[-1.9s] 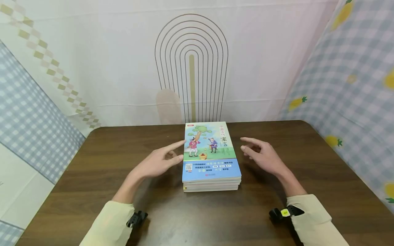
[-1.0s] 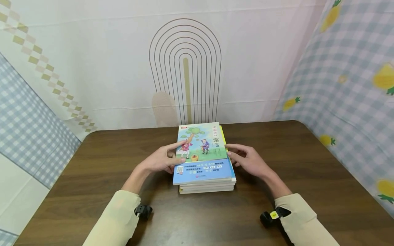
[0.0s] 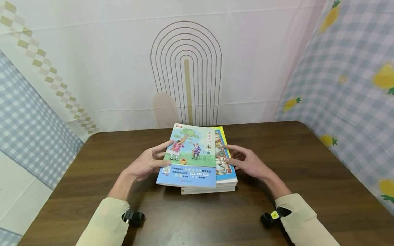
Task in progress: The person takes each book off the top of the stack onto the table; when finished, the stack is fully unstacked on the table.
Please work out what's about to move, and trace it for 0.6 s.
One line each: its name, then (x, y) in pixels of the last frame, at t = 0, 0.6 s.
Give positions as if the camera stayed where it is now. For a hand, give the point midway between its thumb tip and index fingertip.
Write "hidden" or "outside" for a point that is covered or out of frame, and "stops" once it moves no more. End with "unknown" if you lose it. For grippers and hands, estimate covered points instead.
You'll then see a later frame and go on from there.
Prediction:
green and blue illustrated book: (190, 153) (173, 147)
left hand: (174, 152) (156, 145)

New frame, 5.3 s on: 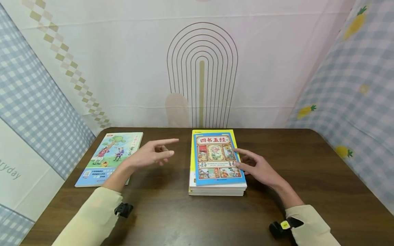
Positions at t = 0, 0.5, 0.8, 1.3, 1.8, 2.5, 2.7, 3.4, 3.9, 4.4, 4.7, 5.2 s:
small blue book with picture panels: (217, 156) (217, 156) (217, 156) (217, 157) (217, 157) (211, 157) (210, 156) (210, 157) (207, 158) (204, 157) (203, 154) (197, 147)
left hand: (177, 147) (195, 153) (201, 154) (205, 156) (204, 156) (198, 156) (198, 156) (198, 157) (195, 158) (192, 156) (190, 152) (183, 146)

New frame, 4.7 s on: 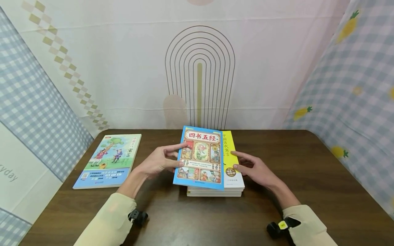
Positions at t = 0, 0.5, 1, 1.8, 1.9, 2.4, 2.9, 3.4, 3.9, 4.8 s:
small blue book with picture panels: (201, 155) (195, 148) (188, 142) (174, 137) (172, 136) (164, 141) (162, 152) (161, 156) stops
left hand: (188, 154) (181, 147) (174, 142) (159, 137) (157, 137) (150, 141) (151, 150) (150, 154) (149, 155) (147, 156)

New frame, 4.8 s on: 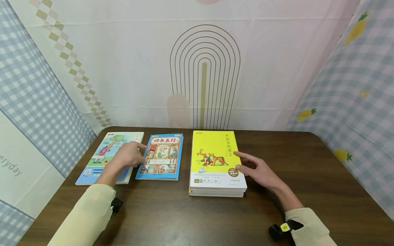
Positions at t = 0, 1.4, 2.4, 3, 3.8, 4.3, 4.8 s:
yellow and white book with tiger: (216, 159) (216, 159) (223, 160) (223, 160) (227, 159) (244, 150) (265, 148)
left hand: (149, 154) (193, 158) (197, 157) stops
right hand: (236, 160) (235, 159) (243, 160) (244, 159) (247, 156) (265, 148) (288, 146)

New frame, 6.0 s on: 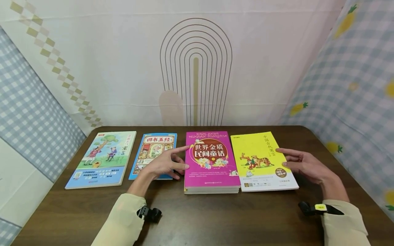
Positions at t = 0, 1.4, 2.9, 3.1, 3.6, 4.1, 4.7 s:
right hand: (280, 157) (276, 146) (228, 154) (227, 155) (226, 155) (229, 155) (235, 156)

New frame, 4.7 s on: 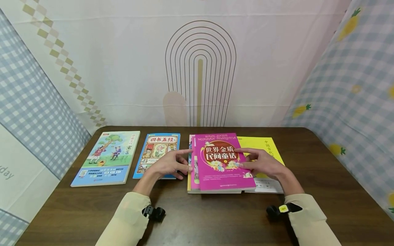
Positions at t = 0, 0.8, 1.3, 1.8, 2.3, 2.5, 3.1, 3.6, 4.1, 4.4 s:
magenta book with round title emblem: (221, 159) (223, 159) (223, 160) (227, 157) (237, 152) (242, 151) (261, 148) (280, 149) (296, 152) (304, 156)
right hand: (238, 157) (242, 156) (242, 155) (246, 150) (258, 145) (262, 144) (282, 142) (303, 144) (320, 147) (326, 148)

